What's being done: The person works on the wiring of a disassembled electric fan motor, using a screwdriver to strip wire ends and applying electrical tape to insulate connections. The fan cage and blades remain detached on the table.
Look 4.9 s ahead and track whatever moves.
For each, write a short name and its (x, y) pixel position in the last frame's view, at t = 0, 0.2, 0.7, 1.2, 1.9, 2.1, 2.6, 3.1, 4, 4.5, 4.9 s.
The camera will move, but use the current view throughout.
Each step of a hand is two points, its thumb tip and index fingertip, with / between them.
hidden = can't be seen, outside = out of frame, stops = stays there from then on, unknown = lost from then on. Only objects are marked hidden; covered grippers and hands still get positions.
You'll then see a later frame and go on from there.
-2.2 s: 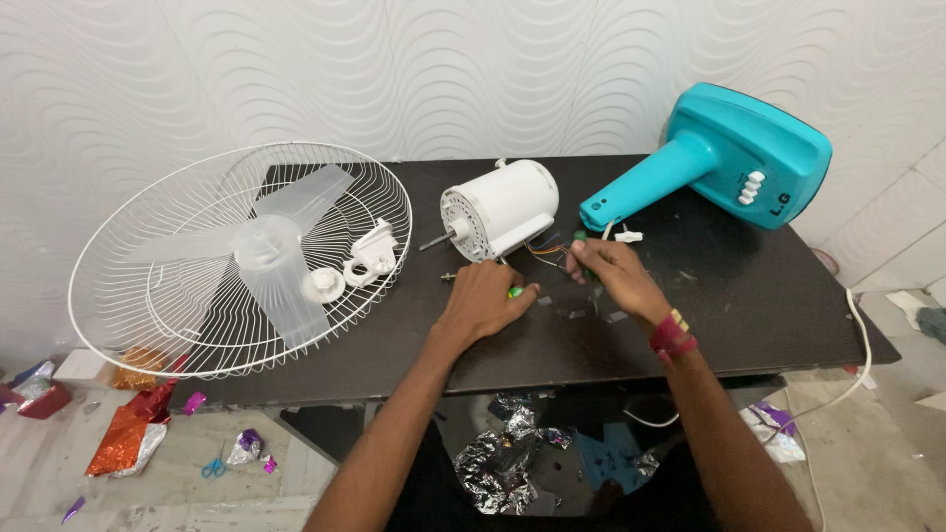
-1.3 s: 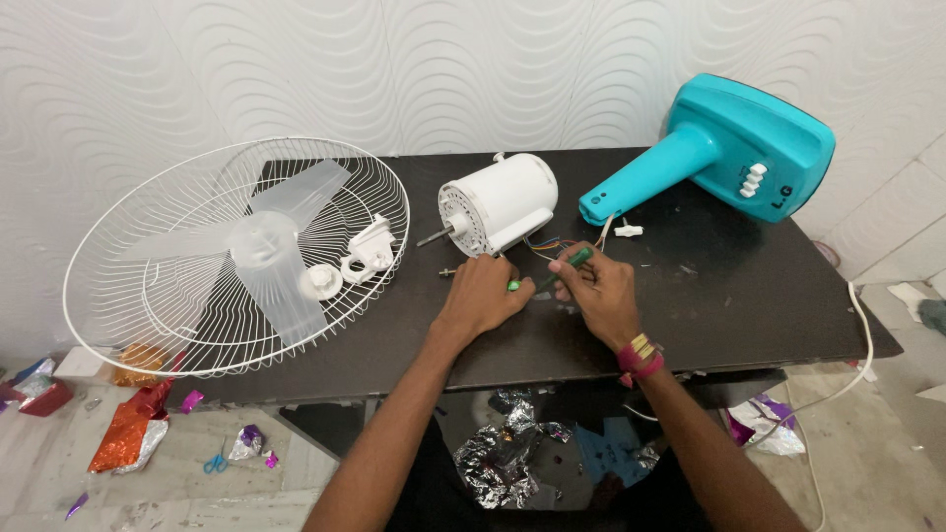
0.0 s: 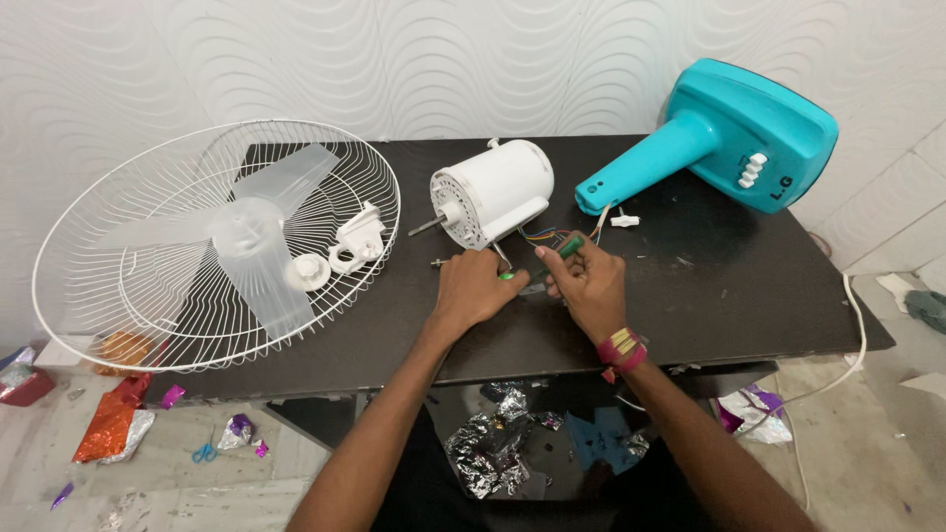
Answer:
green screwdriver: (553, 260) (555, 263) (554, 269) (555, 270) (603, 262) (580, 272) (582, 277) (632, 274) (665, 271) (683, 277) (683, 277)
small tape roll: (506, 275) (506, 278) (505, 285) (508, 294) (519, 283) (523, 280) (528, 286) (517, 268) (458, 284) stops
left hand: (525, 276)/(500, 287) (522, 278)/(503, 291) (521, 285)/(506, 283) (518, 275)/(510, 301) (529, 269)/(525, 279) (538, 285)/(531, 279) (542, 293)/(533, 276) (527, 282)/(528, 254) (460, 298)/(459, 264) (509, 277)/(515, 255) (533, 262)/(541, 234)
right hand: (541, 252)/(548, 260) (539, 253)/(547, 261) (537, 258)/(548, 267) (538, 260)/(550, 272) (584, 250)/(573, 252) (556, 264)/(551, 258) (546, 272)/(549, 270) (606, 245)/(607, 236) (653, 264)/(657, 239) outside/(800, 439) outside/(940, 521)

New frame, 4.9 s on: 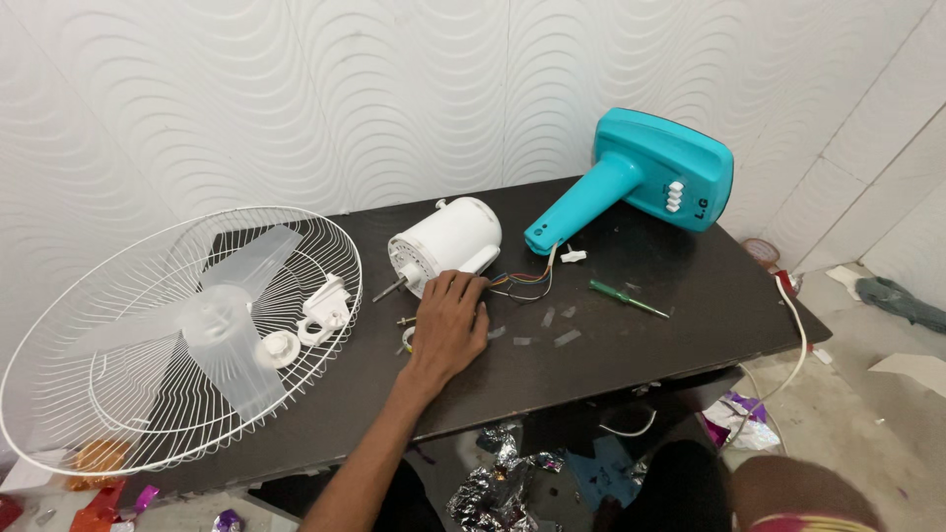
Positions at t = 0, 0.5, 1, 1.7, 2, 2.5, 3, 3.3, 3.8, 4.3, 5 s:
left hand: (480, 307)/(484, 282) (496, 291)/(490, 266) (502, 278)/(504, 273) (497, 265)/(501, 261) (494, 262)/(497, 259) (498, 263)/(486, 240) (499, 265)/(491, 256) (491, 266)/(486, 261) (493, 267)/(488, 263) stops
right hand: outside/(786, 491) (765, 331)/(647, 344) (518, 302)/(517, 278) (513, 281)/(511, 267) (516, 266)/(516, 253) (505, 256)/(501, 253) (511, 249)/(506, 253) (513, 243)/(510, 243) (510, 261)/(513, 249) stops

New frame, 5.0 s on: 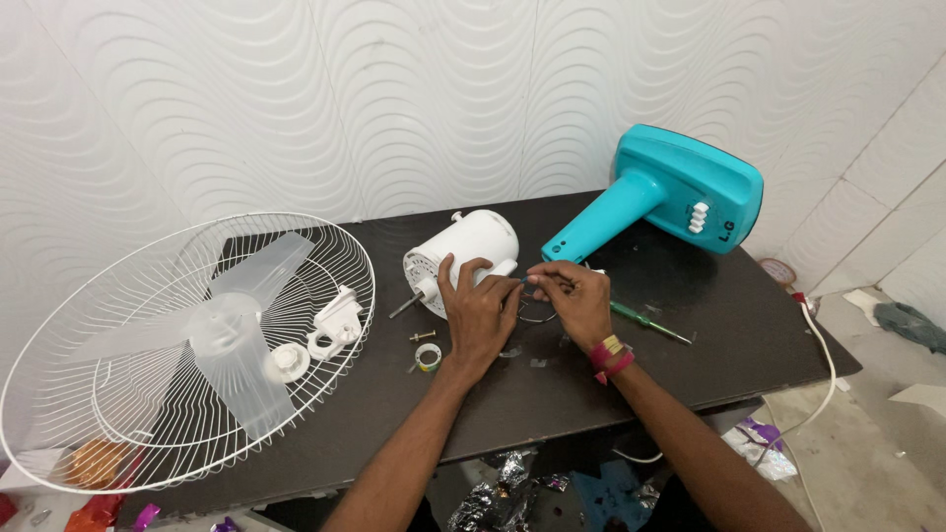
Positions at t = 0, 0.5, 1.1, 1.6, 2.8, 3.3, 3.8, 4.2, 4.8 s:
left hand: (520, 288)/(515, 281) (520, 288)/(516, 281) (519, 287)/(515, 282) (519, 286)/(517, 280) (517, 285)/(515, 275) (515, 282)/(505, 253) (514, 282)/(508, 256) (515, 287)/(515, 279) (516, 276)/(514, 270)
right hand: (534, 276)/(533, 268) (534, 277)/(533, 271) (535, 278)/(536, 270) (542, 276)/(542, 268) (583, 264)/(579, 261) (531, 265)/(522, 267) (529, 269)/(519, 273) (532, 275)/(522, 276) (530, 269)/(521, 268)

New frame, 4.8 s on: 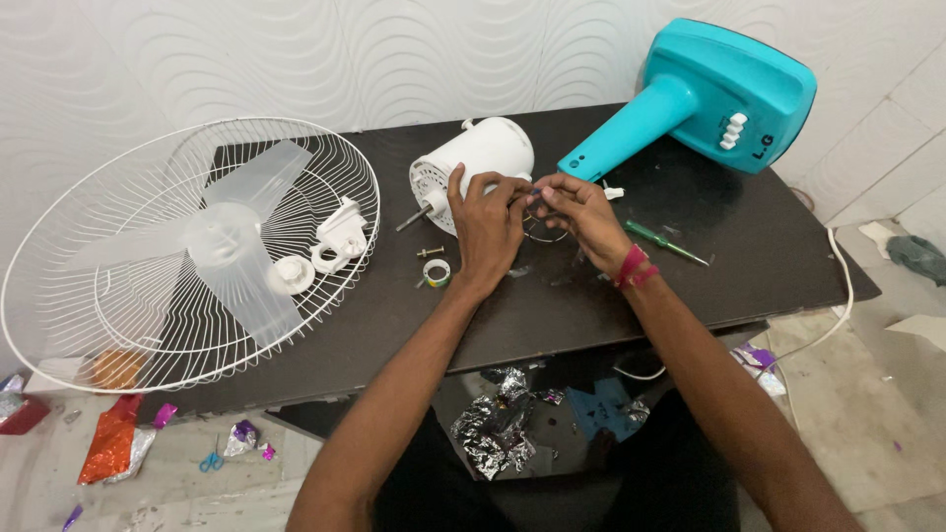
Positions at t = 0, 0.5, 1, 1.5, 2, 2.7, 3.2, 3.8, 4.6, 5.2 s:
left hand: (530, 197)/(528, 191) (528, 194)/(528, 186) (531, 197)/(525, 191) (530, 195)/(524, 188) (529, 194)/(526, 179) (530, 198)/(527, 184) (527, 195)/(527, 170) (528, 195)/(528, 190) stops
right hand: (545, 191)/(535, 190) (544, 189)/(535, 187) (543, 190)/(536, 189) (539, 195)/(538, 188) (543, 190)/(540, 191) (550, 183)/(545, 190) (542, 190)/(536, 188) (544, 190)/(536, 188) (554, 192)/(551, 195) (548, 191)/(552, 163)

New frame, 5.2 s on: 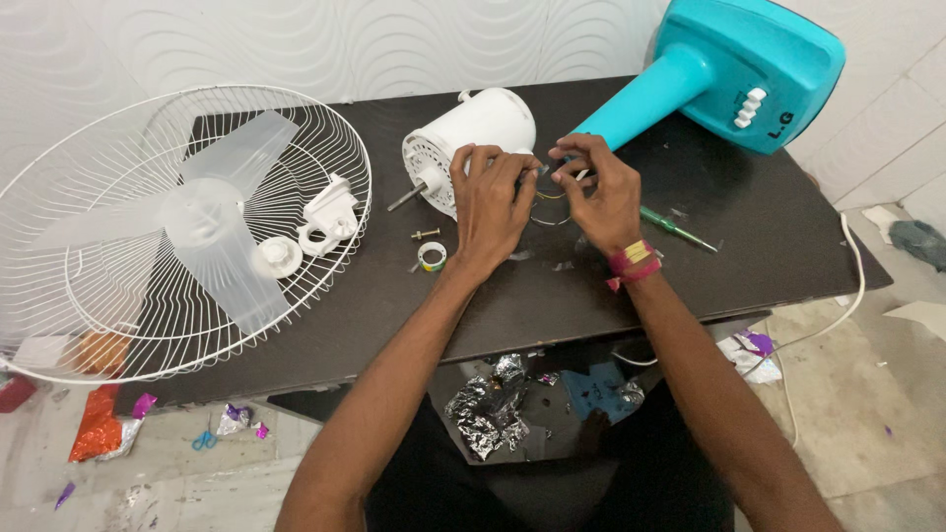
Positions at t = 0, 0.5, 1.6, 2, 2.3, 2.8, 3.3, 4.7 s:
left hand: (536, 174)/(534, 166) (536, 174)/(534, 166) (539, 181)/(538, 173) (540, 180)/(540, 174) (539, 182)/(541, 177) (545, 188)/(542, 178) (534, 195)/(548, 182) (533, 186)/(542, 167)
right hand: (556, 172)/(561, 142) (561, 177)/(560, 151) (553, 178)/(550, 169) (551, 177)/(550, 171) (553, 173)/(553, 169) (557, 171)/(562, 160) (563, 173)/(571, 158) (556, 175)/(554, 196)

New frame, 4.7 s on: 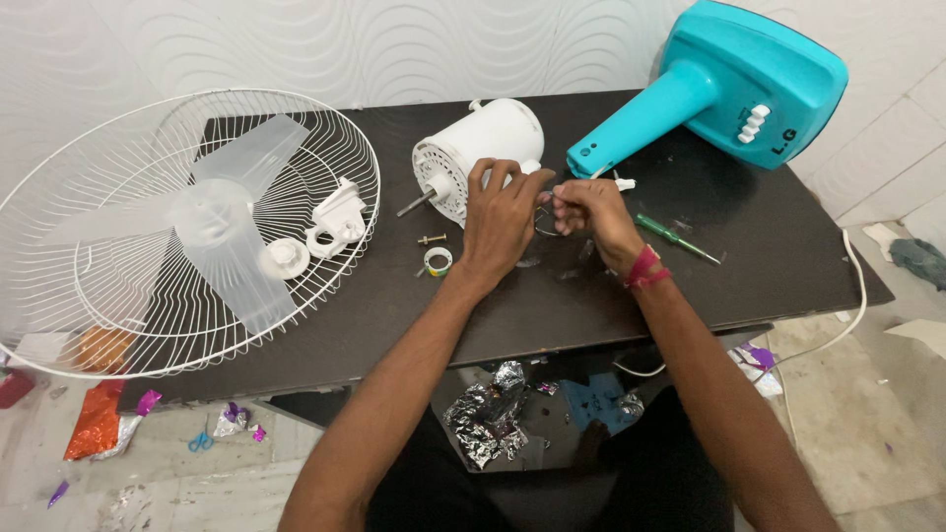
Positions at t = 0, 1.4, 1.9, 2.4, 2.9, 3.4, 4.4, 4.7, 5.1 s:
left hand: (538, 194)/(547, 176) (543, 191)/(539, 186) (547, 192)/(541, 185) (548, 201)/(544, 188) (540, 224)/(541, 202) (535, 231)/(531, 209) (543, 201)/(544, 190) (544, 199)/(546, 186) (543, 221)/(550, 204)
right hand: (560, 184)/(557, 204) (570, 179)/(574, 179) (556, 184)/(561, 185) (566, 180)/(570, 184) (570, 174)/(570, 179) (578, 185)/(571, 184) (562, 187)/(562, 181) (564, 189)/(558, 178) (564, 198)/(554, 186)

